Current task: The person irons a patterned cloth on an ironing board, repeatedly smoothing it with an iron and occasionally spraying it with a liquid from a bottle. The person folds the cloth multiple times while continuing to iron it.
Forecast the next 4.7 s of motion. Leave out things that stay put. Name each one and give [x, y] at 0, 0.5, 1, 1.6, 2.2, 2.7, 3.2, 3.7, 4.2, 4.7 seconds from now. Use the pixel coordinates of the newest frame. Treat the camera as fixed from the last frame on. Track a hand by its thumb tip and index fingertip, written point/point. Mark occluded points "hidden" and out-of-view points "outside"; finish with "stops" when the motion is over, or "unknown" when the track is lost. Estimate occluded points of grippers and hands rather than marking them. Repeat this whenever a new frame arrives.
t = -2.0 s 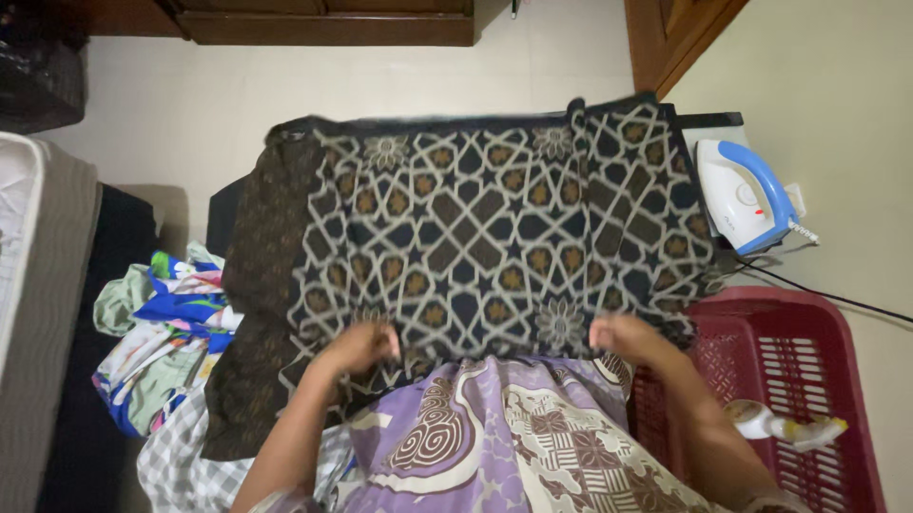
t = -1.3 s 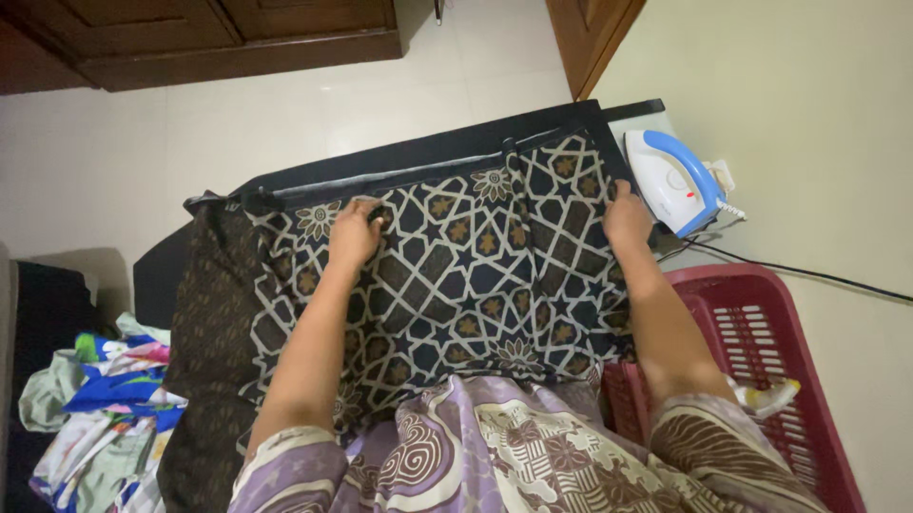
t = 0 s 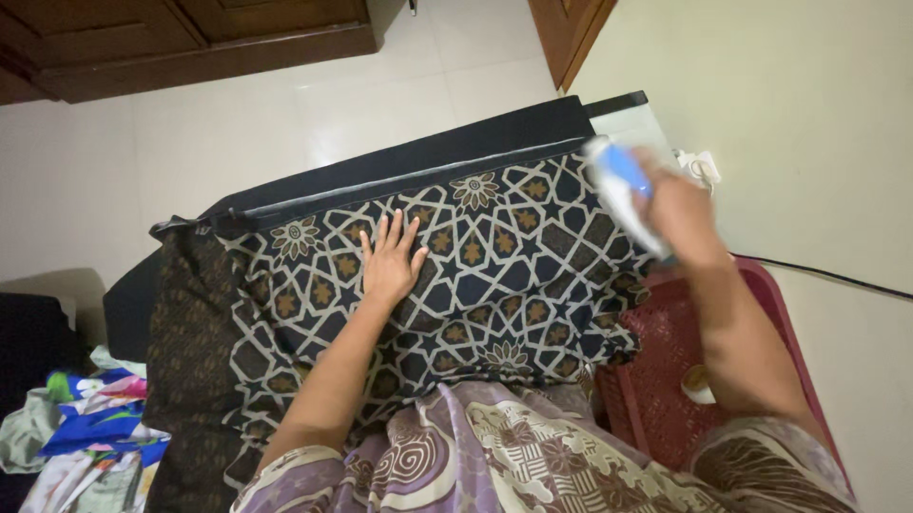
black and brown patterned cloth: [414, 292] [414, 292] [414, 292] [414, 292] [396, 277] [416, 307] [391, 299] [388, 304] [388, 302] [406, 305]
blue and white iron: [631, 197] [575, 206] [542, 272] [481, 206] [376, 326] [360, 253] [285, 226] [264, 281] [257, 264] [256, 302]
left hand: [426, 250]/[414, 218] [417, 248]/[414, 219] [412, 250]/[410, 222] [371, 303]/[355, 273] [188, 320]/[150, 325] [157, 353]/[153, 362] [153, 347]/[147, 354] [167, 255]/[159, 233] [121, 225]/[122, 224] [153, 284]/[142, 300]
right hand: [639, 196]/[635, 156] [591, 193]/[567, 168] [541, 267]/[519, 238] [488, 180]/[477, 166] [382, 317]/[344, 307] [350, 245]/[328, 230] [275, 207]/[268, 203] [261, 275]/[228, 267] [251, 255]/[239, 246] [253, 303]/[215, 307]

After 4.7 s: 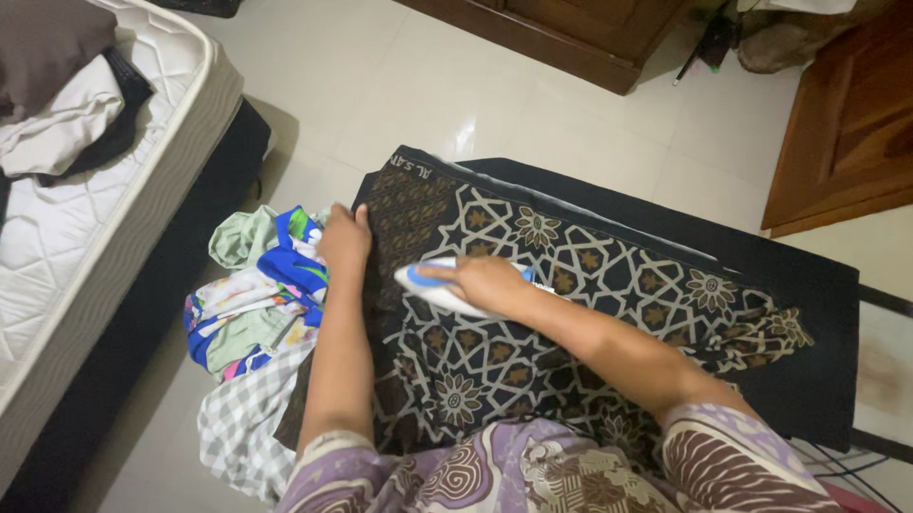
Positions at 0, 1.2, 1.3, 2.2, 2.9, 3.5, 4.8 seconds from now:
black and brown patterned cloth: [521, 335] [536, 334] [539, 341] [526, 338] [514, 325] [527, 342] [595, 348]
blue and white iron: [456, 286] [722, 370] [766, 374] [490, 315] [456, 258] [670, 340] outside
left hand: [364, 209]/[346, 216] [429, 299]/[428, 286] [479, 286]/[477, 286] [400, 281]/[386, 273] [382, 272]/[385, 269] [353, 279]/[361, 270] [586, 307]/[582, 298]
right hand: [451, 284]/[420, 269] [703, 328]/[701, 299] [743, 322]/[752, 293] [474, 289]/[469, 263] [453, 239]/[453, 226] [636, 296]/[641, 277] [893, 386]/outside

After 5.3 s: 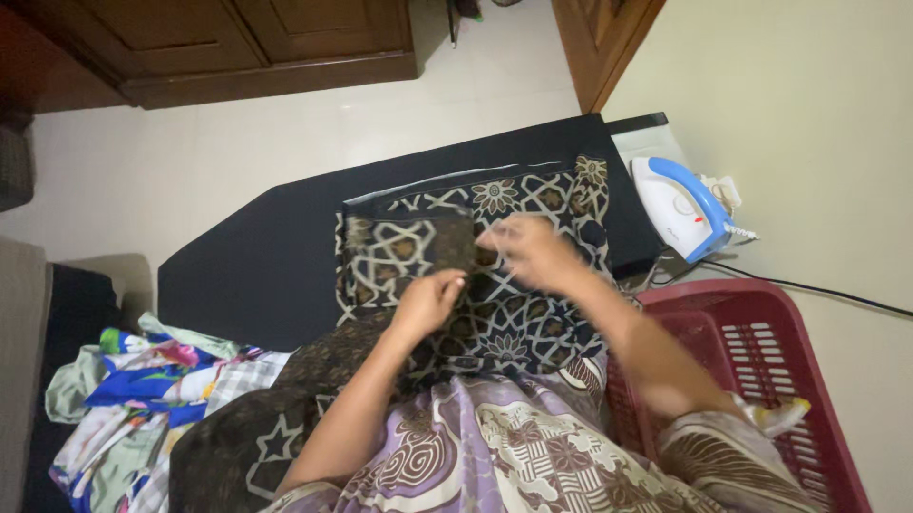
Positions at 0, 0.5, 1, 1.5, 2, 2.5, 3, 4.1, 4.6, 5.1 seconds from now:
black and brown patterned cloth: [456, 292] [467, 298] [496, 301] [443, 330] [358, 95] [449, 218] [434, 218] [422, 232] [428, 234] [427, 241]
left hand: [459, 281]/[459, 274] [420, 332]/[415, 314] [335, 370]/[337, 364] [326, 319]/[331, 306] [46, 39]/[20, 33] [308, 338]/[308, 309] [297, 279]/[293, 264] [242, 359]/[247, 338] [272, 337]/[256, 309] [250, 389]/[250, 353]
right hand: [516, 256]/[495, 237] [577, 227]/[575, 216] [606, 253]/[603, 244] [535, 266]/[535, 273] outside [703, 239]/[698, 233] [572, 228]/[563, 219] [668, 246]/[665, 234] [645, 256]/[641, 232] [638, 285]/[634, 260]

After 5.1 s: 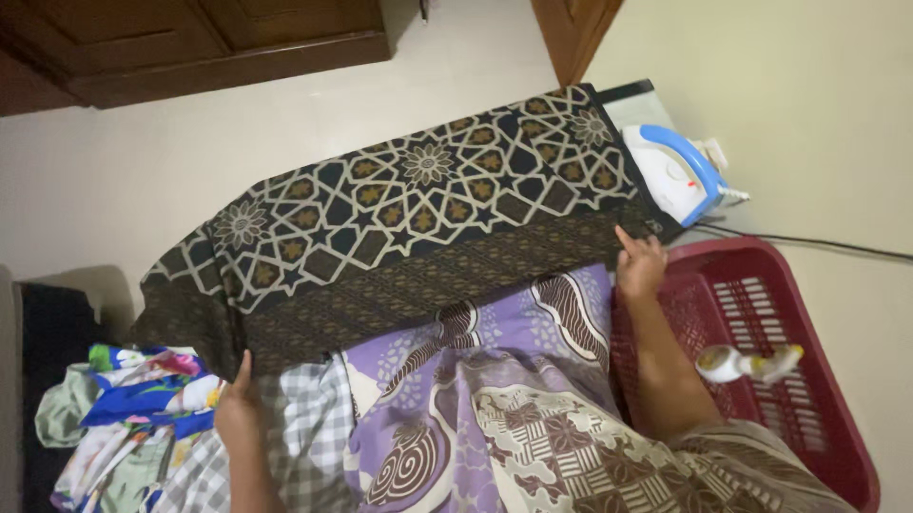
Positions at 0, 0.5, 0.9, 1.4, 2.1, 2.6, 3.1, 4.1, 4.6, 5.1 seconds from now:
blue and white iron: [673, 174] [673, 174] [673, 174] [673, 174] [673, 174] [673, 174] [673, 174] [673, 174] [673, 174] [649, 168]
white spray bottle with yellow nozzle: [745, 365] [745, 365] [753, 358] [740, 340] [564, 307] [466, 285] [362, 265] [706, 270] [646, 304] [646, 304]
left hand: [249, 390]/[245, 354] [372, 287]/[362, 259] [460, 253]/[444, 222] [455, 259]/[440, 227] [432, 292]/[427, 269] [297, 323]/[265, 320] [236, 343]/[248, 343] [434, 275]/[414, 243] [457, 250]/[439, 219] [456, 256]/[440, 225]
right hand: [626, 253]/[620, 228] [694, 303]/[698, 296] [744, 344]/[781, 357] [756, 322]/[782, 321] [555, 275]/[549, 263] [435, 261]/[434, 253] [318, 257]/[323, 245] [704, 235]/[720, 234] [686, 285]/[704, 273] [661, 165]/[673, 135]

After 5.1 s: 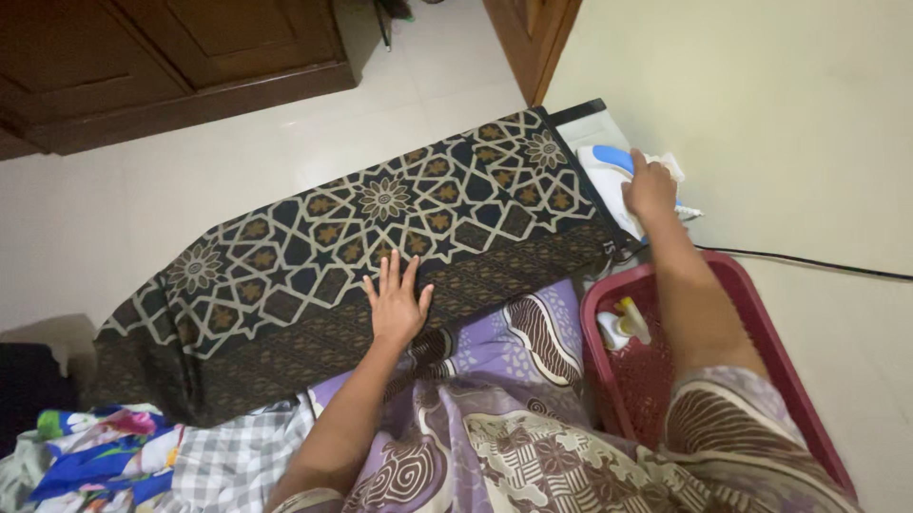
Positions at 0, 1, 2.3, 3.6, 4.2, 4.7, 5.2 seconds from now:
blue and white iron: [616, 188] [591, 206] [506, 259] [487, 295] [481, 295] [494, 220] [472, 210]
left hand: [430, 287]/[413, 256] [434, 284]/[416, 252] [415, 288]/[387, 259] [362, 267]/[342, 242] [360, 271]/[343, 249] [415, 316]/[392, 281] [381, 318]/[358, 291]
right hand: [627, 183]/[637, 153] [599, 195]/[592, 161] [507, 246]/[487, 216] [559, 111]/[563, 116] [481, 278]/[461, 251] [490, 203]/[477, 194] [466, 198]/[447, 172]

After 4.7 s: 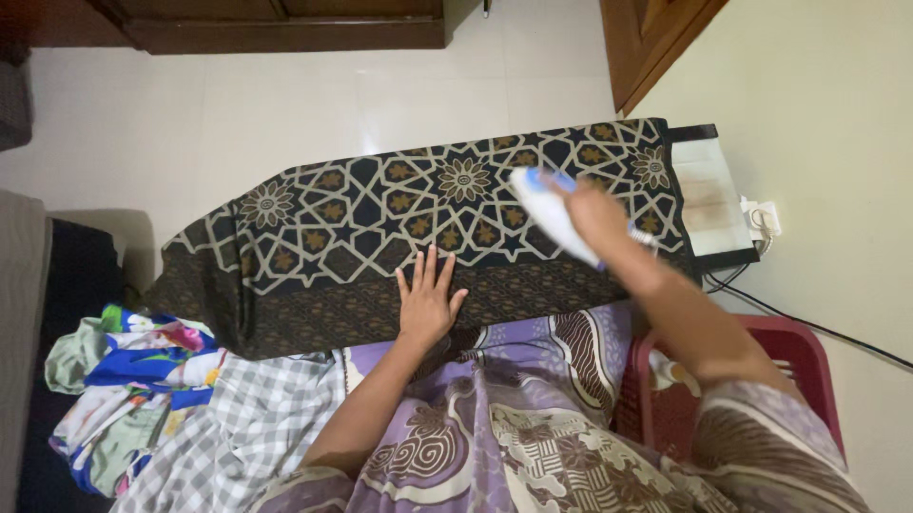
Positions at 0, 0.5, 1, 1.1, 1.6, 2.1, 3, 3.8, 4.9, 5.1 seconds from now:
black and brown patterned cloth: [435, 235] [435, 235] [435, 235] [435, 235] [435, 235] [435, 235] [438, 221] [434, 221] [418, 229] [422, 230]
blue and white iron: [559, 214] [538, 201] [456, 305] [491, 289] [657, 256] [433, 307] [411, 229] [368, 190] [322, 197] [333, 201]
left hand: [465, 291]/[450, 254] [433, 286]/[417, 256] [375, 289]/[350, 264] [383, 292]/[358, 266] [382, 296]/[366, 274] [314, 327]/[267, 337] [228, 290]/[251, 282] [216, 246]/[235, 256] [218, 315]/[227, 313] [214, 322]/[226, 315]
right hand: [563, 196]/[552, 185] [538, 187]/[524, 158] [458, 305]/[425, 285] [491, 282]/[472, 262] [659, 241]/[673, 207] [425, 324]/[398, 292] [394, 221]/[390, 195] [353, 163]/[355, 158] [301, 171]/[302, 167] [309, 189]/[309, 175]

